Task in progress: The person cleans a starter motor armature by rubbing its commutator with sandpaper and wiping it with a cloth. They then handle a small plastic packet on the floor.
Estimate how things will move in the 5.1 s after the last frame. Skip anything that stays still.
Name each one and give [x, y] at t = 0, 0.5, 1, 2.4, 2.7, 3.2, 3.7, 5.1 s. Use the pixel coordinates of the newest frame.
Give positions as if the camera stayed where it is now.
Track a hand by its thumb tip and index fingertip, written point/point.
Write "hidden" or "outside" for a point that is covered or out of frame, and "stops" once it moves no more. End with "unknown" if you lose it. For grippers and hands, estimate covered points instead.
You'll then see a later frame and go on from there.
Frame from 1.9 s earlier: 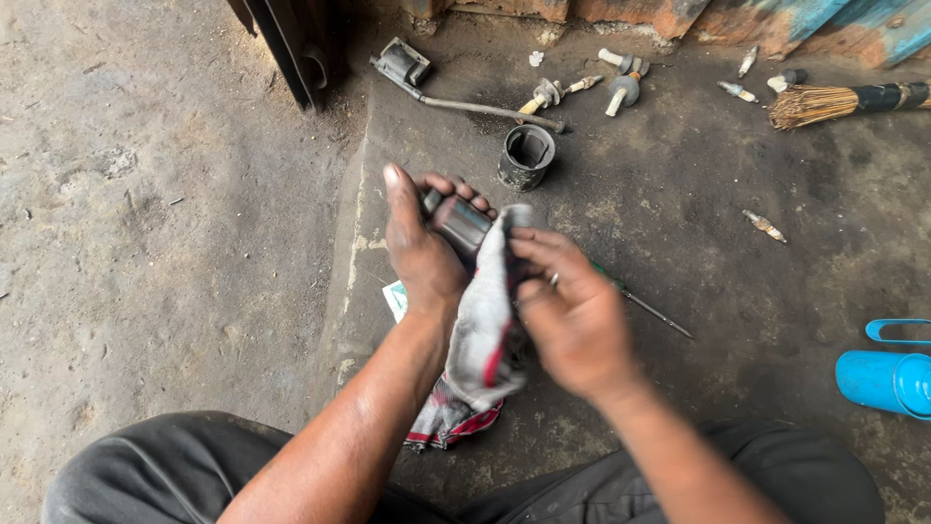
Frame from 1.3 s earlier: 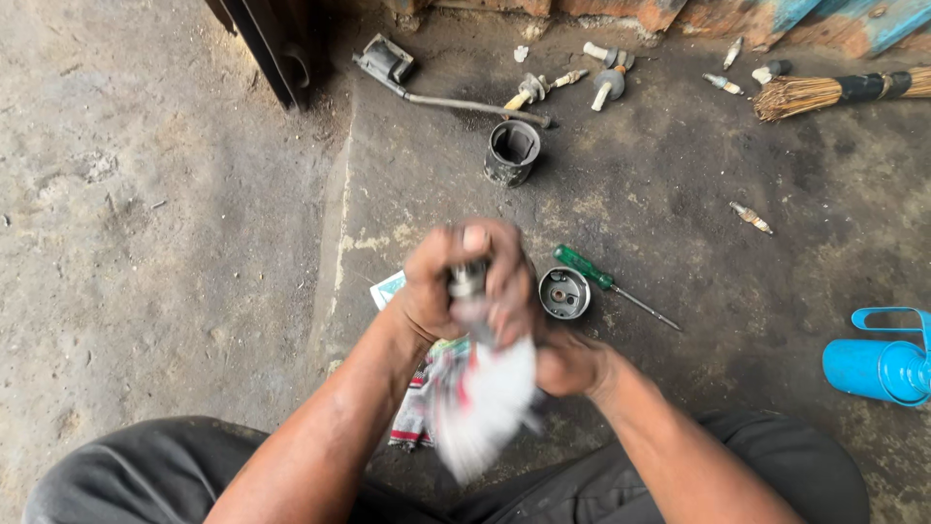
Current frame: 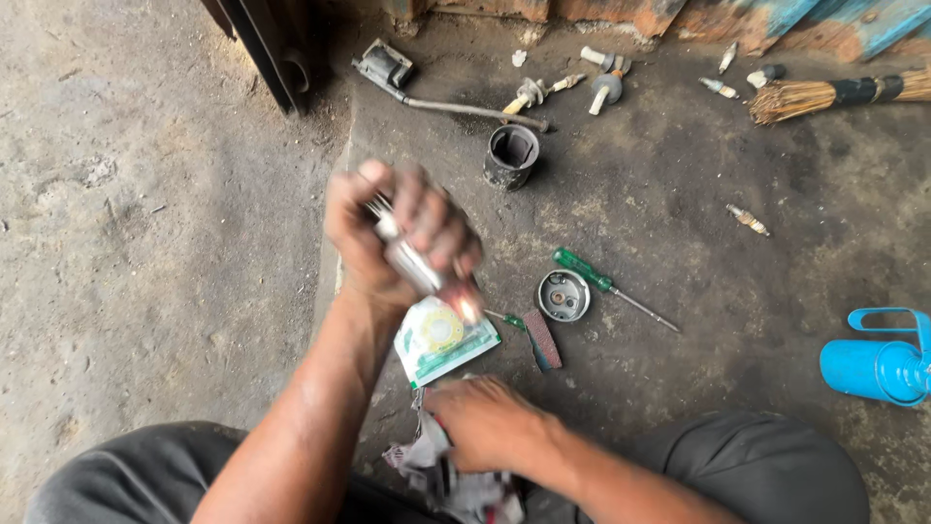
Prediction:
starter motor armature: [417, 265] [431, 246] [438, 247] [423, 245] [413, 247] [417, 244] [420, 249] [417, 254]
grey, black and red patterned cloth: [451, 477] [450, 443] stops
strip of reddish sandpaper: [543, 339] [518, 302] [494, 266] [477, 262] [486, 268] [471, 284] [467, 296] [463, 307]
left hand: [375, 173]/[396, 226] [368, 165]/[399, 210] [389, 162]/[418, 207] [378, 166]/[407, 215] [367, 171]/[395, 211] stops
right hand: [441, 473]/[430, 406] [520, 338]/[541, 328] [521, 272]/[510, 252] [516, 286]/[485, 278] [503, 254]/[490, 246] [488, 295]/[475, 290] [496, 300]/[469, 304] [494, 311]/[466, 313]

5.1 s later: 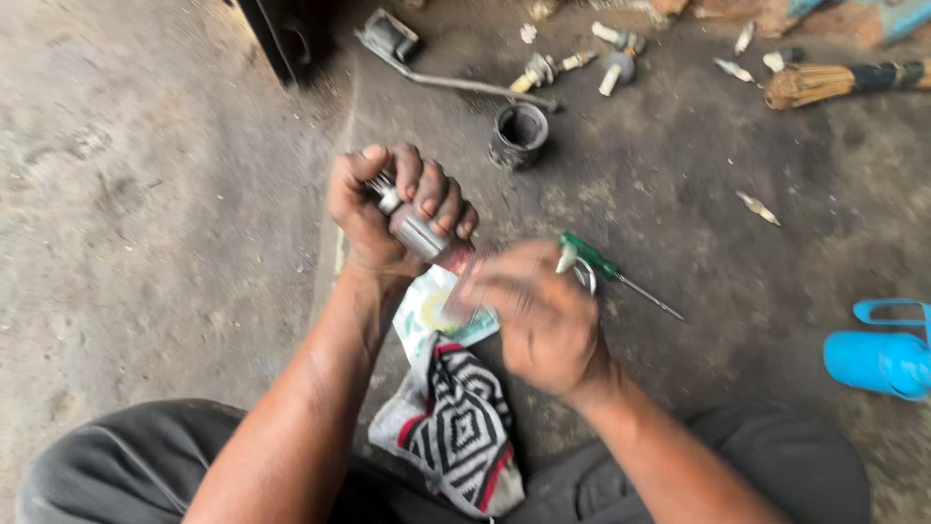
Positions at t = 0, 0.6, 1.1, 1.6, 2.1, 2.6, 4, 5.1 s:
starter motor armature: [420, 233] [416, 230] [423, 237] [453, 205] [451, 198] [451, 201] [424, 201] [447, 211]
strip of reddish sandpaper: [468, 284] [491, 255] [487, 284] [519, 252] [508, 237] hidden [495, 265] [499, 251]
left hand: [369, 141]/[400, 187] [369, 148]/[400, 194] [371, 145]/[395, 201] [355, 136]/[444, 155] [382, 130]/[436, 150] [380, 137]/[433, 160] [342, 120]/[411, 155] [382, 129]/[427, 168]
right hand: [497, 292]/[470, 292] [506, 245]/[493, 237] [517, 252]/[494, 240] [485, 263]/[499, 219] [502, 276]/[480, 267] [527, 255]/[490, 251] [483, 286]/[499, 238] [512, 246]/[499, 232]

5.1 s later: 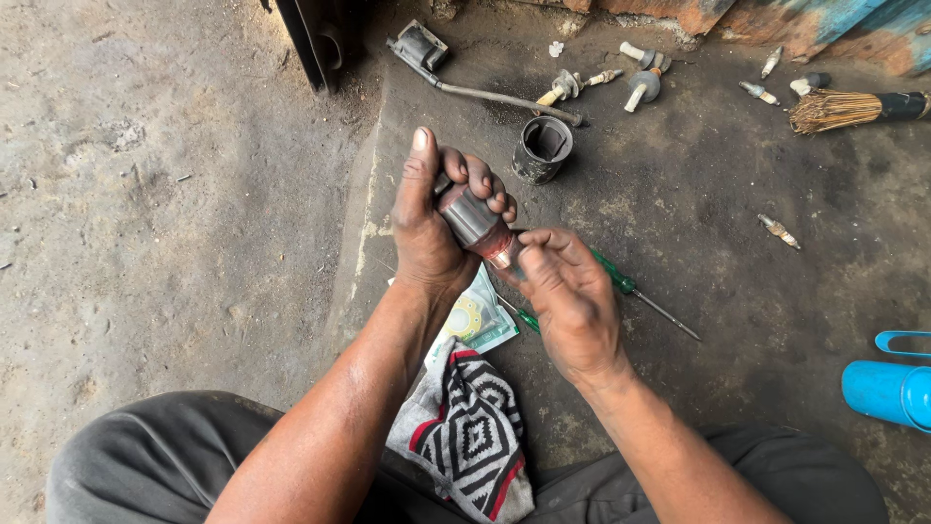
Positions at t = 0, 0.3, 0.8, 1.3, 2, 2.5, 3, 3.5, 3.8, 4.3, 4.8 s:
starter motor armature: [471, 220] [474, 223] [467, 221] [473, 223] [483, 238] [482, 234] [478, 226] [477, 227] [476, 222] [480, 236] [480, 237]
strip of reddish sandpaper: [521, 262] [519, 264] [513, 262] [517, 264] [528, 280] [528, 283] [520, 273] [520, 278] [521, 264] [529, 269] [528, 274]
left hand: [413, 136]/[455, 176] [423, 147]/[453, 181] [422, 148]/[448, 179] [429, 144]/[456, 178] [445, 149]/[468, 186] [432, 139]/[469, 184] [424, 141]/[463, 183] [429, 140]/[466, 185] [426, 140]/[465, 183] [429, 157]/[465, 196] [433, 158]/[467, 199]
right hand: [535, 258]/[522, 242] [502, 270]/[526, 244] [502, 271]/[523, 243] [502, 276]/[526, 249] [537, 243]/[506, 255] [538, 244]/[509, 253] [536, 235]/[503, 246] [524, 245]/[515, 247] [500, 266]/[523, 250] [520, 263]/[520, 253] [517, 260]/[521, 259]

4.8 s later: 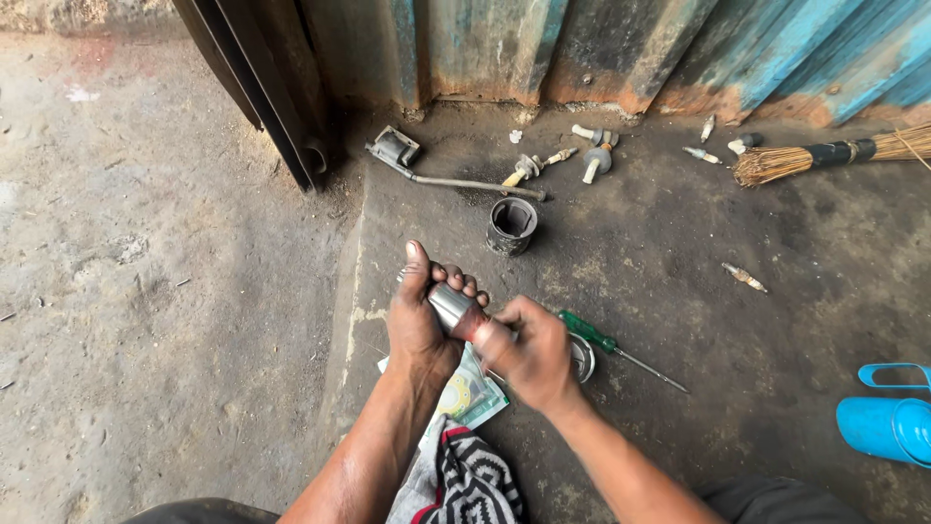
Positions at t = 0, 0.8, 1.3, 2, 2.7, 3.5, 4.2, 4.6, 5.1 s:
left hand: [406, 245]/[438, 276] [399, 241]/[433, 269] [412, 236]/[441, 270] [419, 238]/[443, 271] [414, 233]/[450, 260] [405, 239]/[441, 274] [397, 232]/[432, 265] stops
right hand: [485, 326]/[491, 324] [487, 329]/[499, 320] [477, 342]/[496, 322] [506, 308]/[481, 331] [491, 341]/[509, 324] [497, 313]/[488, 323] [478, 329]/[489, 319] [470, 334]/[492, 309] [487, 331]/[498, 327]

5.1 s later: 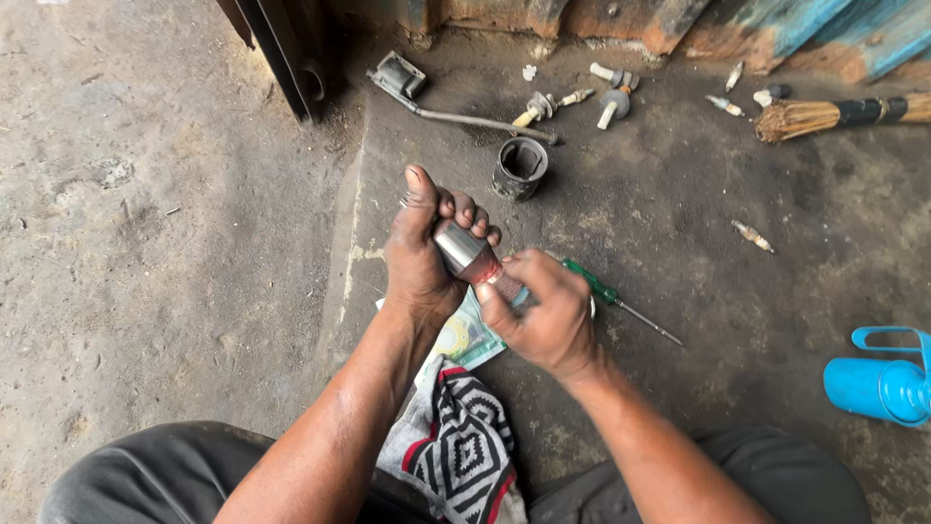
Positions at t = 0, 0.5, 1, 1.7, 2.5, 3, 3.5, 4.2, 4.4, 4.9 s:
left hand: [402, 173]/[444, 211] [411, 173]/[452, 212] [417, 170]/[457, 211] [407, 177]/[447, 215] [411, 179]/[456, 220] [411, 182]/[456, 221] [422, 174]/[460, 209] [410, 173]/[452, 209] [418, 179]/[456, 212] [423, 178]/[454, 215]
right hand: [499, 284]/[510, 281] [520, 259]/[499, 274] [518, 262]/[505, 264] [506, 284]/[510, 282] [521, 264]/[492, 285] [526, 253]/[496, 269] [516, 258]/[499, 274] [504, 280]/[511, 271] [521, 254]/[487, 268] [514, 255]/[480, 271]

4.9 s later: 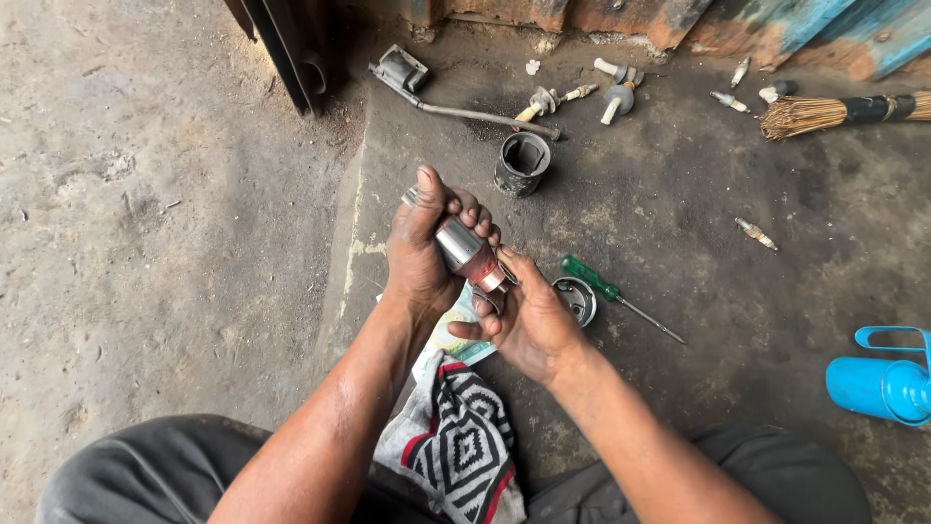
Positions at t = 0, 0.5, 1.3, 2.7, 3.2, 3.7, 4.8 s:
right hand: [512, 246]/[478, 262] [505, 257]/[494, 262] [516, 241]/[480, 264] [506, 245]/[486, 263] [525, 236]/[499, 259] [517, 247]/[501, 258] [488, 254]/[502, 254]

